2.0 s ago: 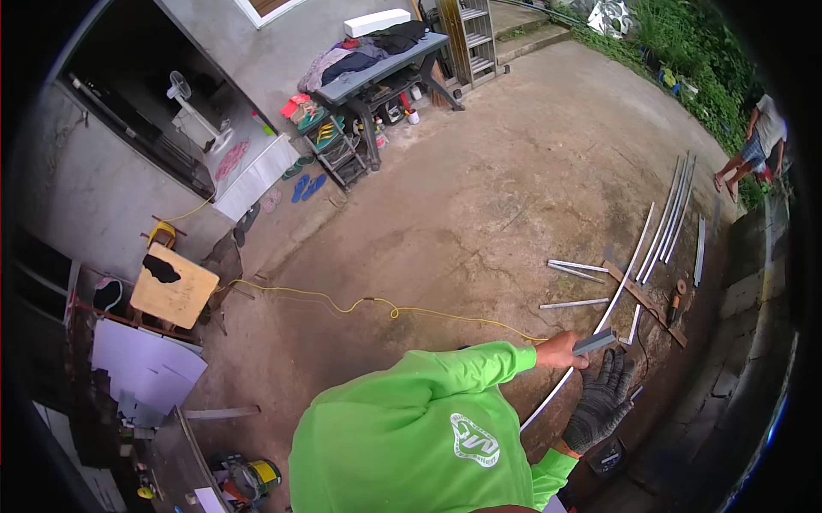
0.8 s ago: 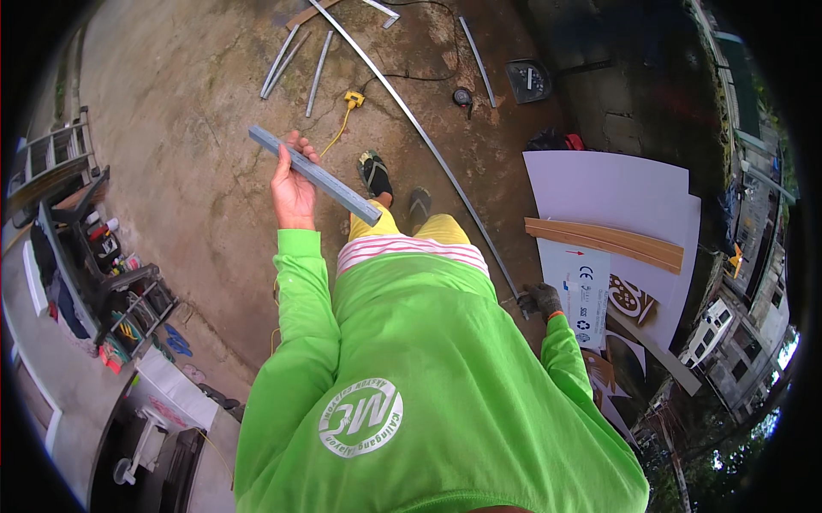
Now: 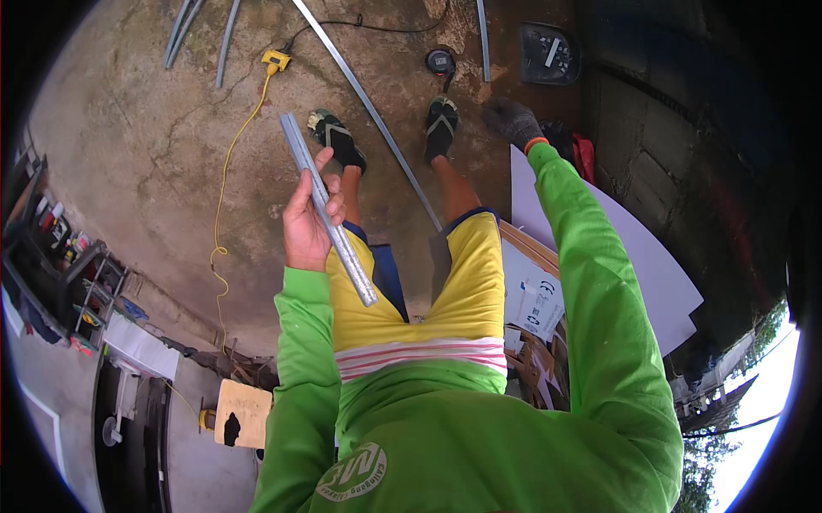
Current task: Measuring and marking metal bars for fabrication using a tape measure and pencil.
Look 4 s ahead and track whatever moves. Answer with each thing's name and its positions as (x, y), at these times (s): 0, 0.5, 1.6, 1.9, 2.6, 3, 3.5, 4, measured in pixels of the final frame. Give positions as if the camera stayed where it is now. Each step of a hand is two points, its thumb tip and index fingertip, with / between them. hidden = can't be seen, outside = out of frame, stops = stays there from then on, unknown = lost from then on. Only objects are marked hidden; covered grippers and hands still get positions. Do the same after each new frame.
short gray metal bar: (326, 209) (359, 165) (274, 238) (128, 359) hidden hidden hidden hidden
black and red tape measure: (439, 62) (434, 60) (259, 166) hidden hidden hidden hidden hidden
left hand: (301, 173)/(327, 153) (348, 150)/(362, 142) (255, 210)/(272, 186) (105, 360)/(97, 304) unknown
right hand: (481, 116)/(490, 113) (428, 69)/(447, 54) (350, 163)/(324, 102) unknown

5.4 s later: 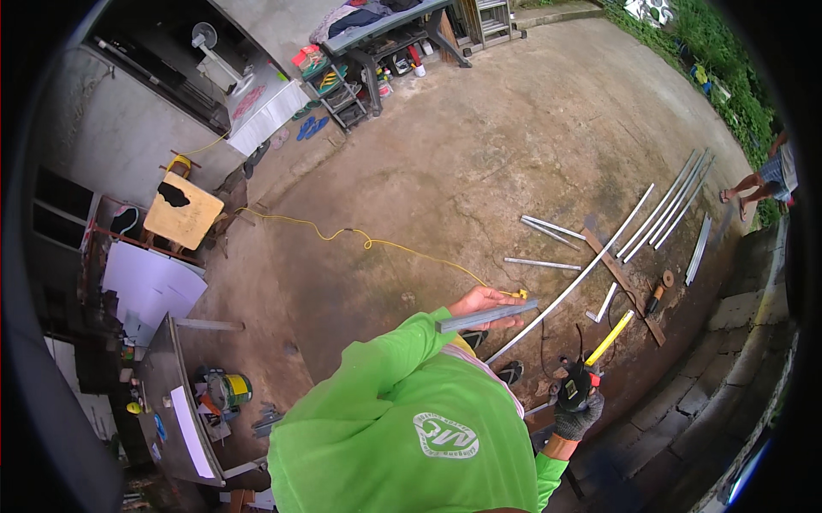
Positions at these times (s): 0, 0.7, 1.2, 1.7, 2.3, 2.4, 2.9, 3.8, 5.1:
short gray metal bar: (488, 315) (501, 335) (573, 330) (572, 326) (570, 309) (570, 310) (568, 317) (537, 331) (527, 335)
black and red tape measure: (577, 387) (553, 386) (576, 397) (574, 391) (582, 357) (579, 357) (577, 358) (553, 363) (543, 364)
left hand: (505, 292)/(523, 303) (537, 329)/(538, 365) (569, 319)/(571, 373) (579, 340)/(569, 346) (570, 298)/(570, 324) (570, 301)/(569, 326) (569, 310)/(571, 328) (540, 312)/(554, 316) (531, 312)/(548, 319)
right hand: (592, 392)/(586, 361) (568, 389)/(557, 364) (582, 405)/(582, 372) (581, 399)/(586, 368) (599, 362)/(585, 332) (596, 359)/(583, 332) (595, 359)/(585, 334) (568, 356)/(555, 342) (558, 359)/(540, 344)

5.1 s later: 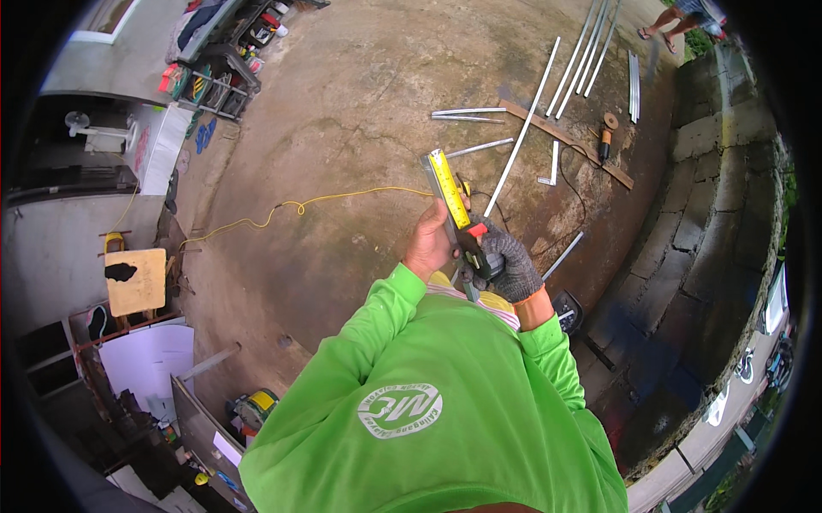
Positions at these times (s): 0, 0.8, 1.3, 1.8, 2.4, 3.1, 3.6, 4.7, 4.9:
short gray metal bar: (447, 224) (312, 277) (259, 378) (290, 408) (294, 433) (286, 450) (271, 445) (233, 449) (238, 449)
black and red tape measure: (477, 249) (365, 254) (343, 239) (276, 284) (227, 319) (243, 366) (235, 358) hidden hidden
left hand: (437, 200)/(464, 198) (298, 261)/(307, 251) (246, 374)/(250, 365) (280, 404)/(289, 401) (284, 433)/(292, 428) (278, 448)/(286, 444) (264, 442)/(271, 440) (224, 440)/(229, 448) (227, 438)/(228, 446)
right hand: (490, 238)/(466, 229) (356, 239)/(348, 237) (329, 237)/(333, 243) (275, 276)/(281, 278) (224, 321)/(228, 322) (238, 362)/(243, 365) (235, 359)/(240, 362) (237, 372)/(243, 374) (238, 374)/(244, 375)

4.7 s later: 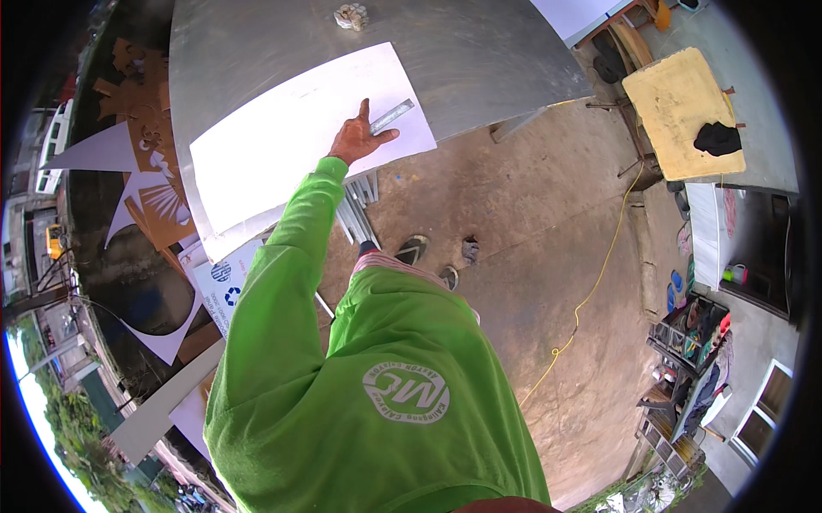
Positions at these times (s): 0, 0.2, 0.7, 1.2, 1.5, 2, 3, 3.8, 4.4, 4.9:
short gray metal bar: (358, 133) (350, 128) (355, 126) (356, 124) (356, 125) (370, 120) (533, 361) (490, 484) (500, 495) outside
black and red tape measure: hidden hidden hidden hidden hidden (475, 372) (467, 448) (472, 510) outside outside
left hand: (397, 135)/(362, 102) (394, 124)/(363, 86) (390, 127)/(361, 85) (389, 126)/(360, 86) (389, 126)/(360, 85) (398, 128)/(369, 96) (567, 350)/(558, 355) (509, 488)/(497, 488) (508, 499)/(501, 501) outside
right hand: (513, 365)/(503, 364) (510, 366)/(500, 364) (506, 365)/(496, 362) (501, 365)/(491, 361) (499, 365)/(488, 361) (490, 372)/(481, 364) (470, 459)/(476, 442) outside/(485, 505) outside outside

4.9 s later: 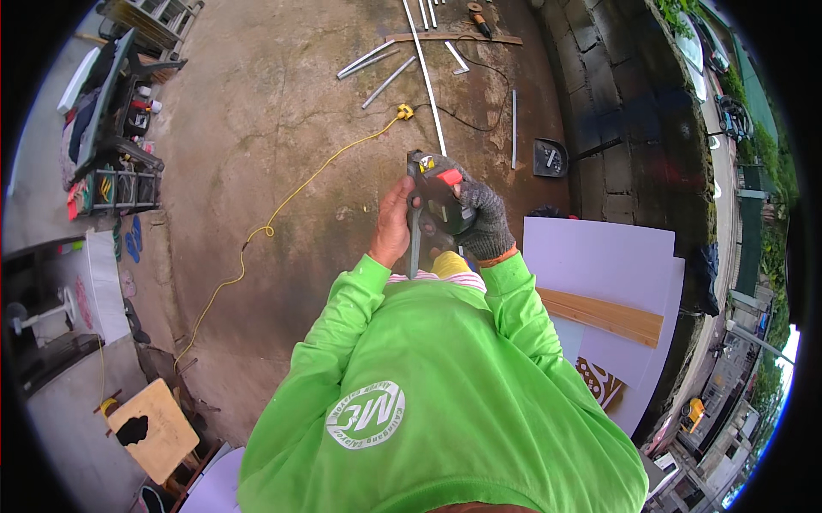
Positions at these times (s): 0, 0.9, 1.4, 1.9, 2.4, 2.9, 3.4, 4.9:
short gray metal bar: (415, 218) (466, 47) (460, 24) outside outside outside outside outside
black and red tape measure: (443, 196) (503, 44) (487, 35) (539, 59) (537, 40) (517, 31) (516, 36) (502, 36)
left hand: (406, 180)/(421, 179) (466, 38)/(474, 41) (474, 26)/(463, 34) outside outside outside outside outside
right hand: (462, 190)/(432, 166) (520, 32)/(485, 32) (487, 37)/(480, 28) (545, 61)/(525, 53) (546, 31)/(520, 34) (528, 23)/(500, 29) (525, 29)/(495, 30) (513, 28)/(484, 35)

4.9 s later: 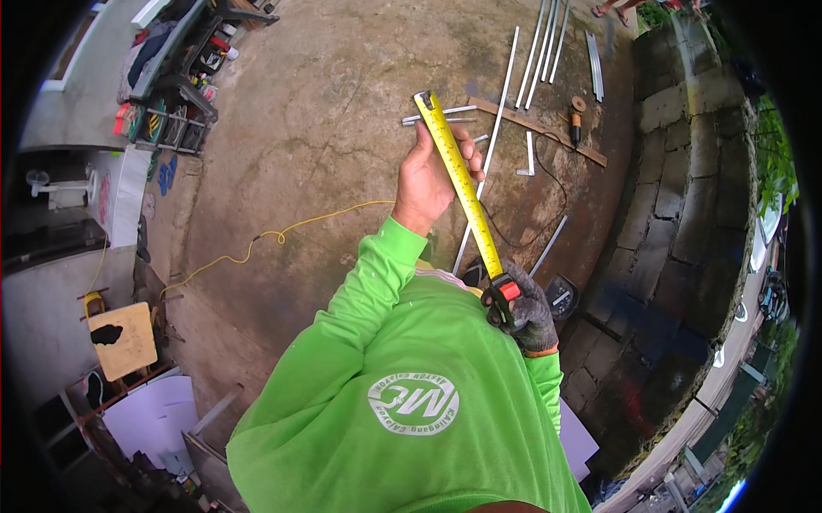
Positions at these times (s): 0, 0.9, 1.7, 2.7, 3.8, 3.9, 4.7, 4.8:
short gray metal bar: (456, 180) (457, 180) (467, 188) (513, 208) (574, 151) (575, 146) (570, 72) (575, 74)
black and red tape measure: (503, 296) (504, 290) (513, 290) (533, 302) (589, 238) (591, 233) (612, 148) (618, 144)
left hand: (416, 123)/(462, 135) (411, 127)/(443, 132) (419, 129)/(452, 138) (511, 165)/(512, 160) (578, 127)/(576, 123) (579, 123)/(576, 119) (564, 49)/(561, 48) (568, 50)/(565, 49)
right hand: (515, 305)/(496, 270) (517, 300)/(499, 262) (526, 298)/(506, 268) (538, 315)/(530, 277) (599, 235)/(579, 221) (601, 228)/(580, 216) (614, 135)/(597, 138) (620, 134)/(605, 136)

